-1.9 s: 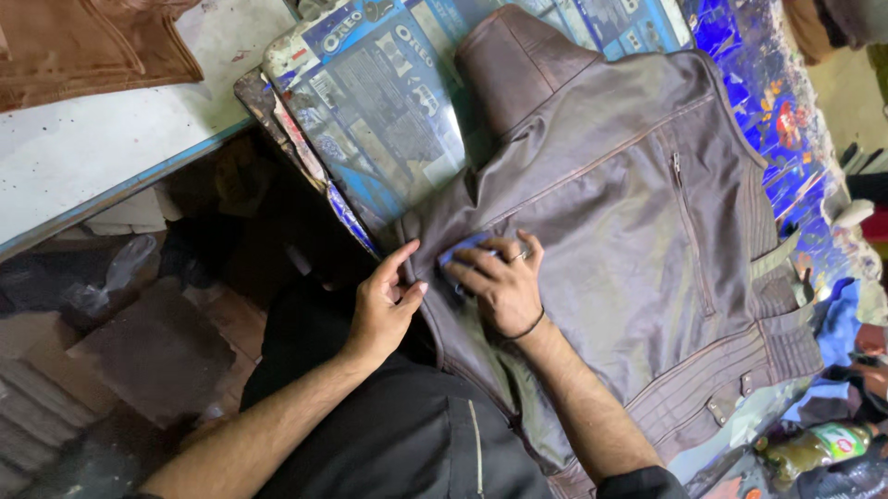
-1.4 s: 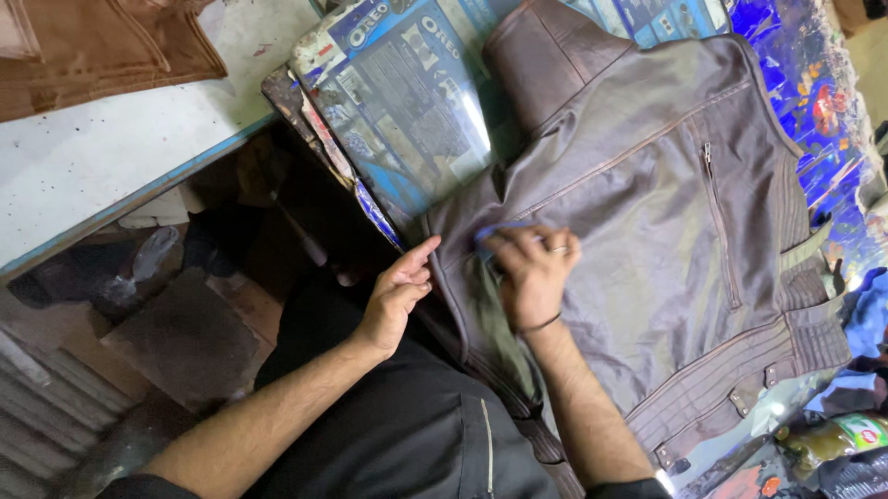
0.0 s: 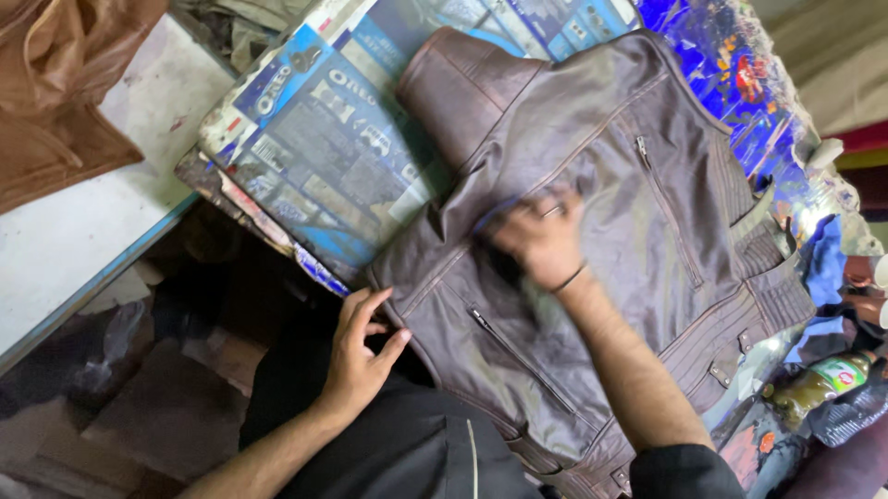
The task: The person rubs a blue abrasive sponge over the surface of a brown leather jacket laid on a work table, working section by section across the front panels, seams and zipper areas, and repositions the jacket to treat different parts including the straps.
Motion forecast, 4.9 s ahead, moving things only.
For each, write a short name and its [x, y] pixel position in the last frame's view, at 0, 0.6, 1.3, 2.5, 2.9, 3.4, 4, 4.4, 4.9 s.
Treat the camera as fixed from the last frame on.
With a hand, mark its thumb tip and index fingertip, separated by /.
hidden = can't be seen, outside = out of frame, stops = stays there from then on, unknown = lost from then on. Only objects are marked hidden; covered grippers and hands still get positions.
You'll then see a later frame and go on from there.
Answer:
blue sponge: [497, 222] [620, 186] [548, 221] [480, 278] [470, 300] [439, 321] [457, 330] [481, 354] [455, 343]
left hand: [406, 333]/[388, 291] [450, 266]/[428, 227] [424, 246]/[404, 249] [410, 252]/[389, 249] [413, 295]/[421, 238] [403, 293]/[416, 240] [405, 288]/[418, 246] [432, 315]/[463, 298] [418, 317]/[460, 290]
right hand: [512, 245]/[492, 233] [629, 204]/[617, 179] [556, 240]/[542, 223] [484, 304]/[468, 284] [496, 324]/[484, 286] [457, 341]/[448, 312] [473, 353]/[478, 321] [496, 388]/[495, 343] [471, 370]/[470, 331]

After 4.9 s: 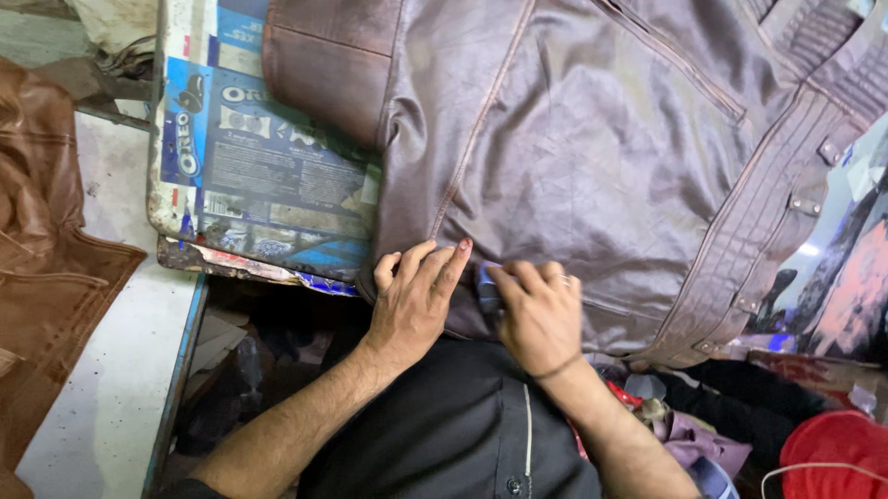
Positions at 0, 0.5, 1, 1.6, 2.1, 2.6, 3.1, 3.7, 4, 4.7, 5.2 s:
blue sponge: [490, 287] [546, 295] [578, 308] [642, 334] [658, 329] [669, 340] [729, 228] [777, 141] [767, 144] [768, 272] [687, 310]
dark brown leather jacket: [597, 159] [589, 171] [597, 171] [565, 159] [559, 158] [572, 158] [583, 173] [583, 173] [583, 173] [559, 167] [665, 130]
left hand: [441, 281]/[464, 242] [489, 297]/[527, 262] [512, 287]/[555, 260] [630, 236]/[662, 194] [630, 231]/[657, 194] [591, 251]/[616, 219] [544, 259]/[563, 225] [542, 252]/[560, 225] [551, 243]/[560, 221] [736, 89]/[764, 63] [799, 9]/[793, 2]
right hand: [515, 305]/[499, 270] [558, 322]/[546, 285] [581, 327]/[573, 300] [648, 348]/[640, 321] [659, 343]/[654, 318] [664, 346]/[668, 324] [740, 239]/[746, 207] [777, 125]/[761, 121] [768, 128]/[749, 121] [762, 274]/[781, 251] [687, 314]/[700, 282]

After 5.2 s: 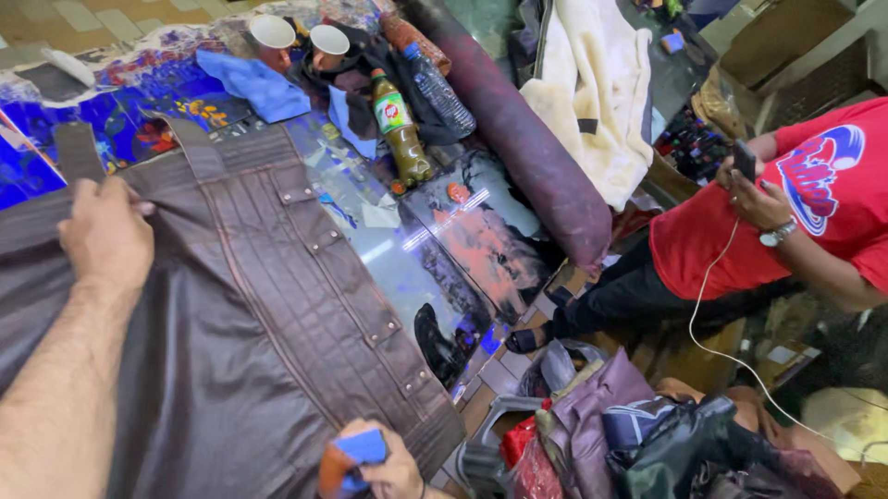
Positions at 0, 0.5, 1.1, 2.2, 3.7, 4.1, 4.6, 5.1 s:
blue sponge: [352, 462] [370, 383] [277, 497] outside [304, 483] outside [280, 389] [216, 488]
dark brown leather jacket: [153, 374] [109, 411] [112, 447] stops
left hand: [151, 196]/[141, 197] [181, 477]/[192, 449] outside outside outside outside outside [76, 440]/[32, 408]
right hand: [355, 467]/[340, 423] [370, 379]/[368, 345] outside/[263, 496] outside [334, 473]/[297, 461] [299, 498]/[259, 485] [277, 405]/[255, 397] [262, 464]/[222, 456]

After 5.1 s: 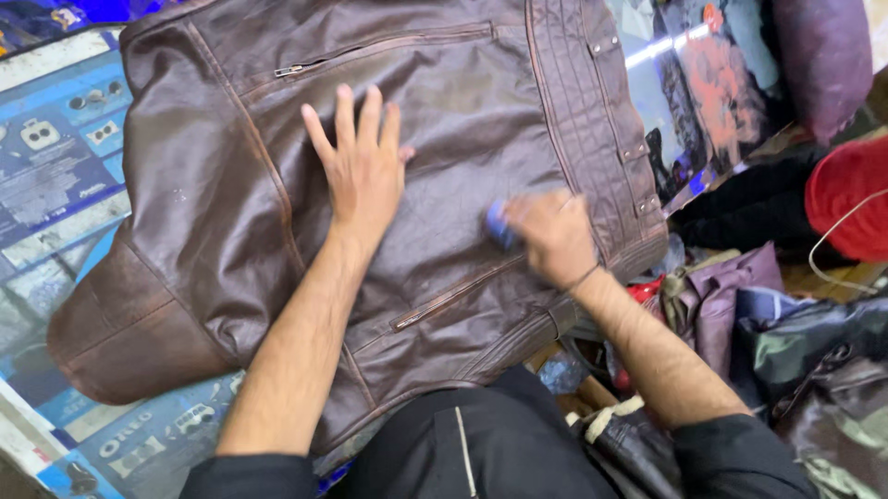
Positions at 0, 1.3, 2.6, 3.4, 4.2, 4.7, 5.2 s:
blue sponge: [502, 223] [687, 153] [754, 46] [729, 43] [798, 92] [739, 137] [772, 117]
left hand: [409, 157]/[390, 119] [445, 197]/[431, 165] [414, 188]/[401, 173] [417, 186]/[404, 169] [426, 185]/[417, 166] [432, 179]/[422, 161] [425, 177]/[421, 153]
right hand: [538, 215]/[516, 198] [687, 152]/[702, 127] [747, 34]/[750, 20] [733, 43]/[732, 30] [790, 93]/[801, 81] [744, 135]/[751, 126] [755, 117]/[768, 108]

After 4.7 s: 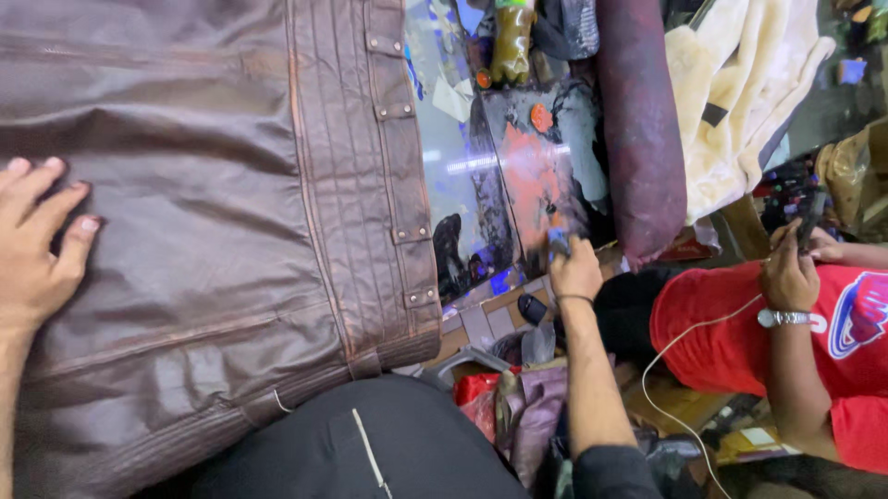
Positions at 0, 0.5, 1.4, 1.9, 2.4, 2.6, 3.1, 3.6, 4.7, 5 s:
blue sponge: [559, 243] [583, 230] [357, 299] [308, 314] [108, 313] [93, 286] outside [121, 240] [103, 230] [320, 234]
dark brown leather jacket: [132, 215] [132, 215] [166, 202] [177, 215] [146, 197] [143, 199] [152, 197] [155, 204] [146, 207] [155, 213]
left hand: [99, 211]/[86, 185] [90, 206]/[86, 175] outside [42, 133]/[19, 115] outside outside outside outside outside outside
right hand: [561, 241]/[573, 235] [568, 227]/[582, 221] [374, 289]/[383, 264] [318, 305]/[323, 280] [134, 348]/[104, 307] [102, 323]/[62, 290] [34, 279]/outside [101, 274]/[81, 242] [145, 237]/[118, 214] [321, 237]/[325, 220]

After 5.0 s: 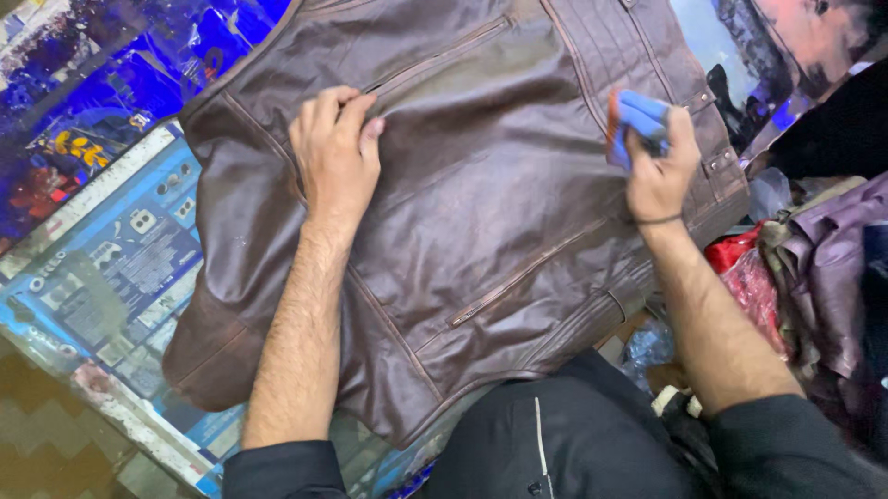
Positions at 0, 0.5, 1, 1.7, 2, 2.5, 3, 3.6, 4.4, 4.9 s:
blue sponge: [637, 129] [674, 244] [672, 121] [658, 142] [662, 116] [627, 131] [594, 163] [599, 170] [555, 215] [508, 303]
dark brown leather jacket: [458, 187] [430, 175] [360, 151] [343, 155] [343, 155] [343, 155] [343, 155] [343, 155] [362, 172] [368, 175]
right hand: [637, 132]/[640, 113] [677, 238]/[691, 219] [688, 108]/[694, 77] [684, 150]/[656, 117] [671, 135]/[635, 120] [623, 147]/[603, 145] [609, 171]/[585, 171] [591, 195]/[567, 194] [561, 231]/[533, 234] [539, 291]/[502, 295]

